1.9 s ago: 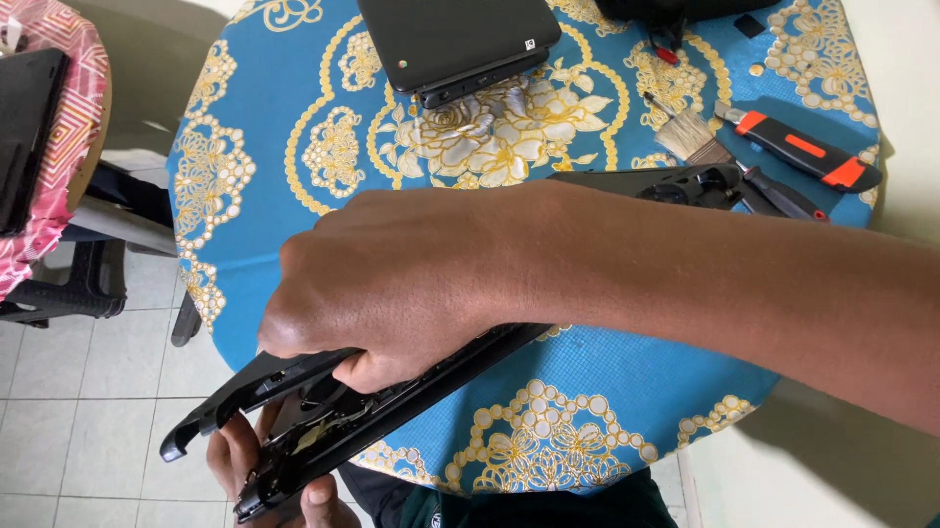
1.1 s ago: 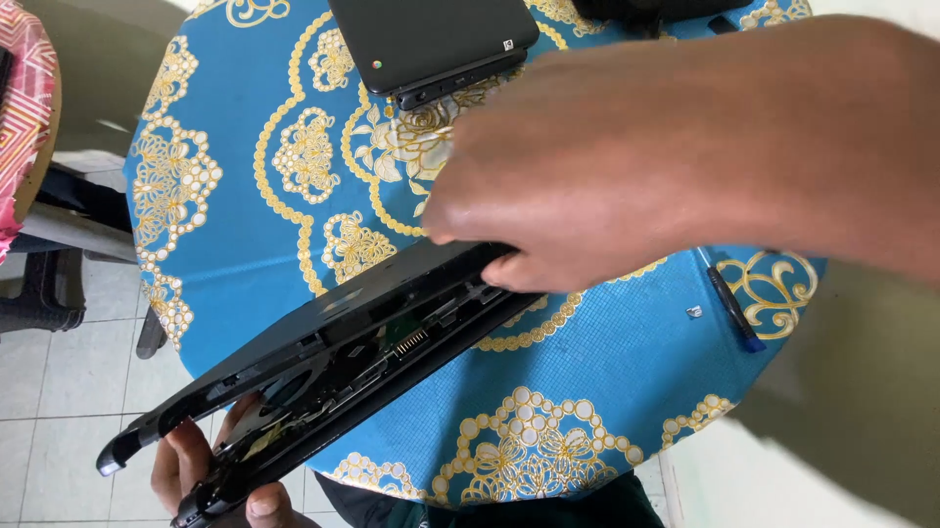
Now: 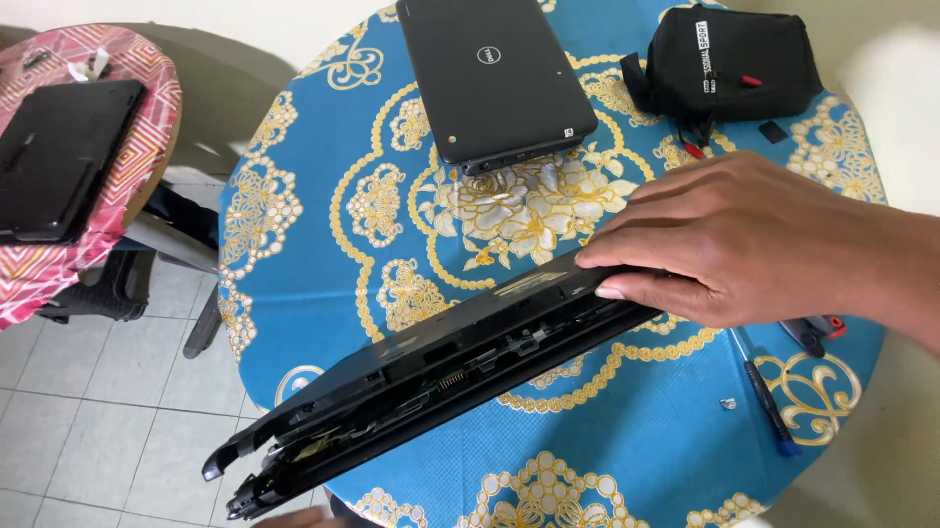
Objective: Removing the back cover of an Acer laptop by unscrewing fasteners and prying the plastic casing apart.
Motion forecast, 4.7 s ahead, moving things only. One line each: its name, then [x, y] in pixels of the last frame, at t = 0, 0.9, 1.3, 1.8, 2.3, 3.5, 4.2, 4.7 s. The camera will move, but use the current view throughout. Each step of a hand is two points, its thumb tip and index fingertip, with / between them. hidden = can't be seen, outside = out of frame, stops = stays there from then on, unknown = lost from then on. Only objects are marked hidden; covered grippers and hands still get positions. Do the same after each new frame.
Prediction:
black Acer laptop: [485, 337] [495, 317] [495, 315] [494, 316] [483, 319] [515, 325] [501, 319] [488, 322]
left hand: [457, 521]/[407, 453] [643, 426]/[577, 405] [648, 421]/[572, 397] [656, 429]/[571, 401] [650, 431]/[566, 395] [523, 402]/[514, 387] [475, 358]/[462, 326] [462, 354]/[453, 321]
right hand: [603, 291]/[580, 262] [601, 281]/[592, 254] [603, 280]/[589, 254] [603, 275]/[591, 253] [616, 267]/[583, 231] [623, 276]/[616, 250] [642, 279]/[624, 193] [681, 283]/[711, 213]

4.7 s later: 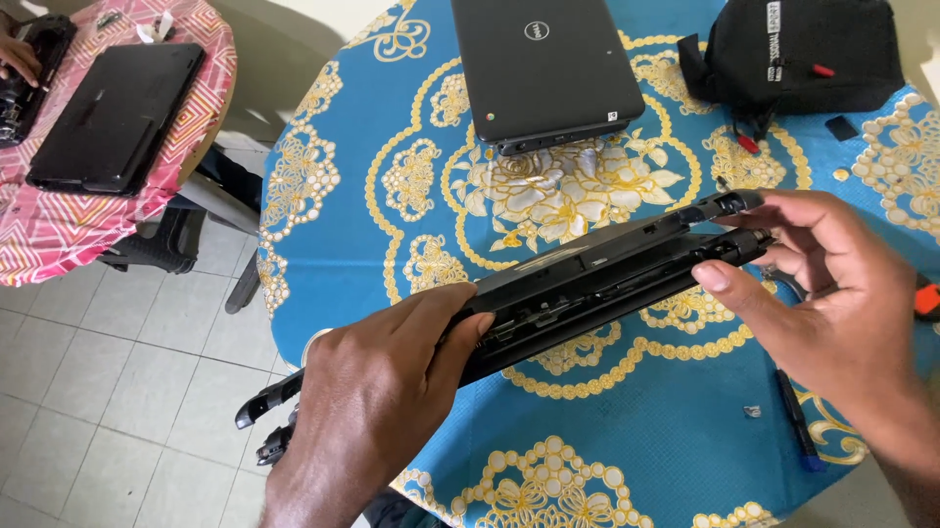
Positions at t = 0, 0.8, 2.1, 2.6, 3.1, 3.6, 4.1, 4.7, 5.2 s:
black Acer laptop: [507, 298] [511, 303] [500, 320] [501, 318] [501, 311] [489, 310] [494, 329] [494, 337] [490, 340]
left hand: [479, 326]/[473, 293] [483, 352]/[476, 308] [481, 360]/[466, 332] [472, 355]/[456, 339] [470, 346]/[456, 327] [474, 360]/[463, 322] [488, 394]/[480, 353] [494, 406]/[484, 370] [467, 393]/[460, 361]
right hand: [711, 276]/[752, 205] [681, 322]/[722, 236] [707, 357]/[690, 272] [724, 351]/[692, 262] [724, 333]/[694, 253] [706, 349]/[710, 271] [687, 396]/[776, 311] [696, 394]/[746, 353] [673, 404]/[726, 365]

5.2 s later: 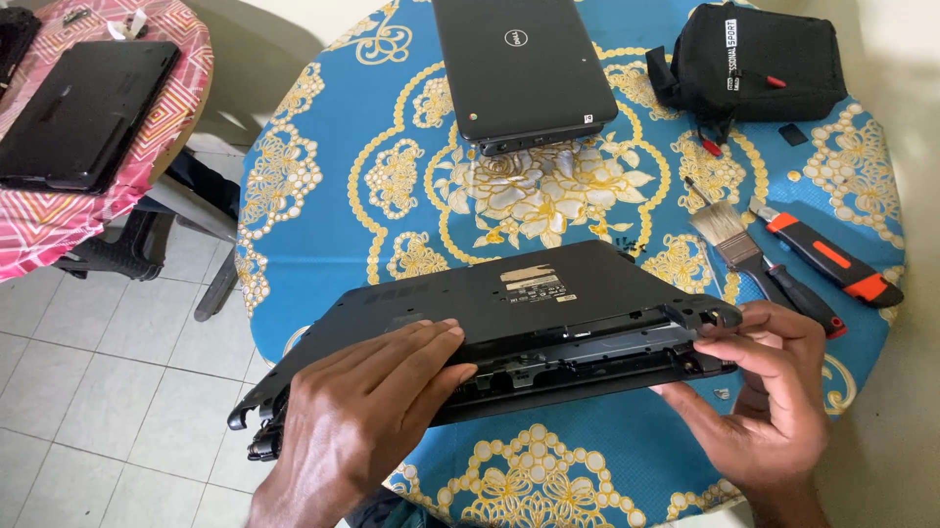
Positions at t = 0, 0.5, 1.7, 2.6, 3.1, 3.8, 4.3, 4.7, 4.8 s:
black Acer laptop: [485, 323] [477, 329] [476, 332] [496, 328] [492, 327] [493, 331] [471, 341] [467, 369] [465, 373]
left hand: [466, 371]/[459, 340] [447, 382]/[441, 353] [435, 375]/[429, 349] [425, 353]/[407, 342] [429, 358]/[415, 340] [416, 374]/[411, 355] [413, 406]/[441, 368] [415, 479]/[436, 432] [417, 485]/[434, 441]
right hand: [657, 382]/[705, 342] [640, 417]/[688, 394] [647, 419]/[689, 395] [726, 410]/[752, 361] [711, 415]/[743, 363] [713, 402]/[720, 306] [664, 431]/[692, 387] [605, 512]/[620, 478] [596, 526]/[610, 481]

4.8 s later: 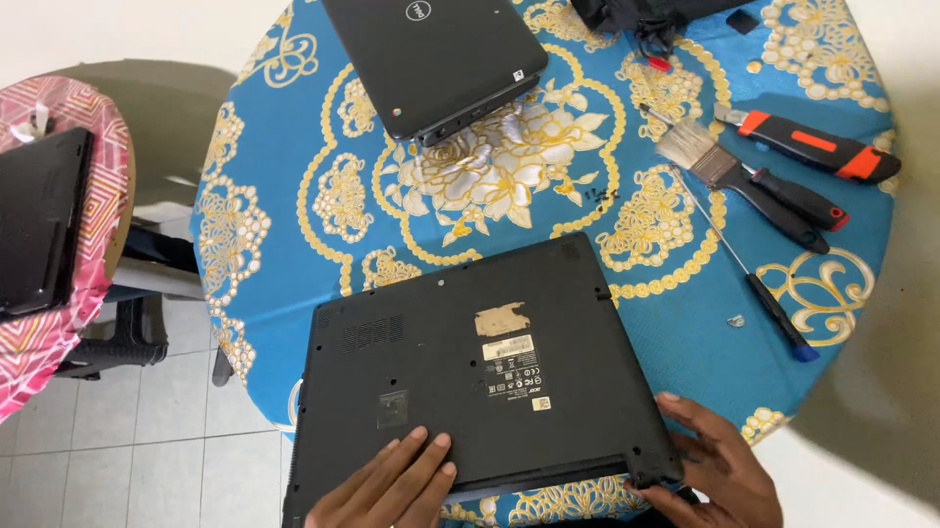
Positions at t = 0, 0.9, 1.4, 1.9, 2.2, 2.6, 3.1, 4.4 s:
black Acer laptop: [470, 381] [471, 379] [467, 376] [454, 371] [461, 350] [471, 331] [487, 324] [450, 335]
right hand: [645, 494]/[646, 448] [520, 316]/[526, 252] [517, 313]/[519, 245] [551, 344]/[551, 281] [586, 411]/[579, 345] [621, 445]/[594, 395] [634, 444]/[590, 406] [512, 422]/[491, 372]

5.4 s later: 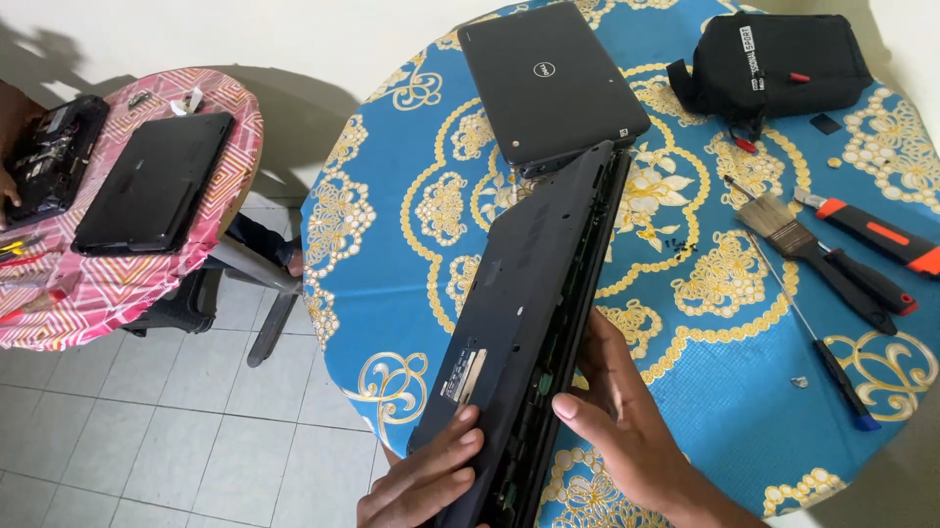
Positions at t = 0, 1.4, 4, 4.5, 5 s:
black Acer laptop: [514, 337] [509, 343] [453, 320] [471, 340] [487, 337]
left hand: outside/[478, 467] [511, 524]/[488, 456] unknown
right hand: [561, 392]/[574, 301] [569, 432]/[637, 317] [591, 465]/[604, 389] [595, 467]/[588, 392] [575, 407]/[562, 337]

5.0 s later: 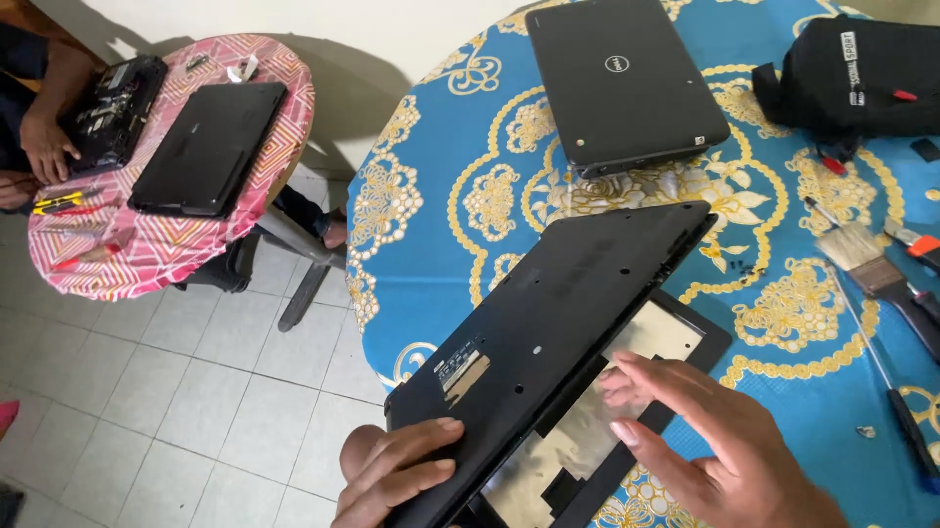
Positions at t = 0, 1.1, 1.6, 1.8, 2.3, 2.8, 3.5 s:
left hand: [445, 522]/[453, 457] [463, 513]/[453, 475] [457, 506]/[436, 475] [452, 495]/[435, 471] [451, 485]/[433, 465] [456, 487]/[437, 473] [456, 501]/[441, 478]
right hand: [628, 435]/[623, 361] [628, 407]/[607, 380] [680, 456]/[609, 403] [678, 441]/[621, 387] [681, 436]/[618, 386] [688, 437]/[633, 393] [654, 410]/[625, 393]

